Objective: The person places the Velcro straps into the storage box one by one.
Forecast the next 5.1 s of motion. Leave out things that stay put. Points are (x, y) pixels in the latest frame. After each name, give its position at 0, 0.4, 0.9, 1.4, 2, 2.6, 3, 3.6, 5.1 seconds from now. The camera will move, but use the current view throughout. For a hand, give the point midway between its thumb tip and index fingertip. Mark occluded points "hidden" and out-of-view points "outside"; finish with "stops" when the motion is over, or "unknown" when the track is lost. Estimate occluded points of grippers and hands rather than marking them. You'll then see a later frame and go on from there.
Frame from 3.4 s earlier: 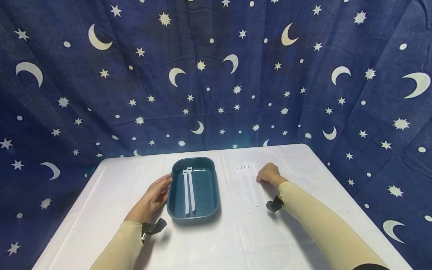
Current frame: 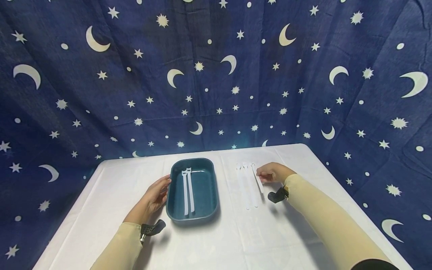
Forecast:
white Velcro strap: (258, 178) (257, 177) (255, 176) (249, 179) (238, 182) (229, 184) (223, 184) (210, 183) (195, 185)
right hand: (260, 176) (259, 174) (257, 173) (251, 175) (239, 178) (230, 181) (223, 180) (210, 179) (196, 180)

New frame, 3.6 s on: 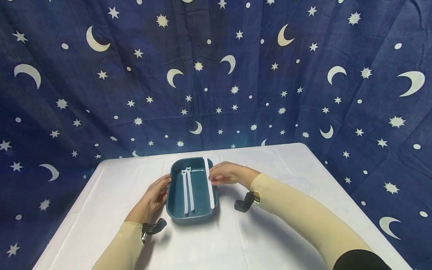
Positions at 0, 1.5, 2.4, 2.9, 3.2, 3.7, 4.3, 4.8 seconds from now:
white Velcro strap: (209, 182) (194, 184) (194, 187) stops
right hand: (209, 177) (196, 179) (197, 184) (198, 186) (196, 184) (199, 171) (235, 159) (252, 168)

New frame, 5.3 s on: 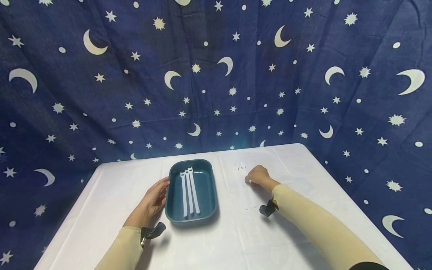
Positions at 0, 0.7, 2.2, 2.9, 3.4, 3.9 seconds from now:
white Velcro strap: (249, 187) (248, 186) (248, 183) (247, 181) stops

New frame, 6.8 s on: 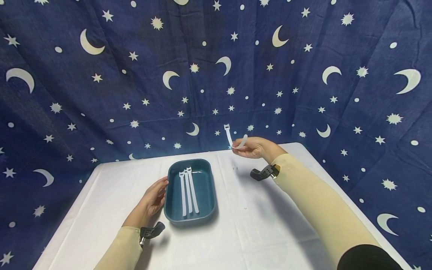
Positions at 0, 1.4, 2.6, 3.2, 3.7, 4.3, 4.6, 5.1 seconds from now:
white Velcro strap: (234, 147) (208, 160) (194, 185) (194, 187) (194, 189) stops
right hand: (235, 144) (211, 161) (197, 182) (199, 185) (200, 185) (196, 178) (215, 163) (237, 172)

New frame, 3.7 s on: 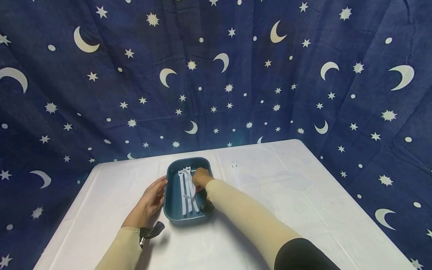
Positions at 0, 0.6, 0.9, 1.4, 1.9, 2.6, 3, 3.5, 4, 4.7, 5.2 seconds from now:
white Velcro strap: (239, 185) (239, 185) (239, 185) (239, 185) (240, 186) (239, 186) (239, 185) (236, 181) (236, 180) (236, 178) (236, 174)
right hand: (199, 183) (196, 176) (214, 161) (236, 170) (240, 180) (240, 180) (240, 180) (240, 180) (240, 181) (238, 178) (237, 173)

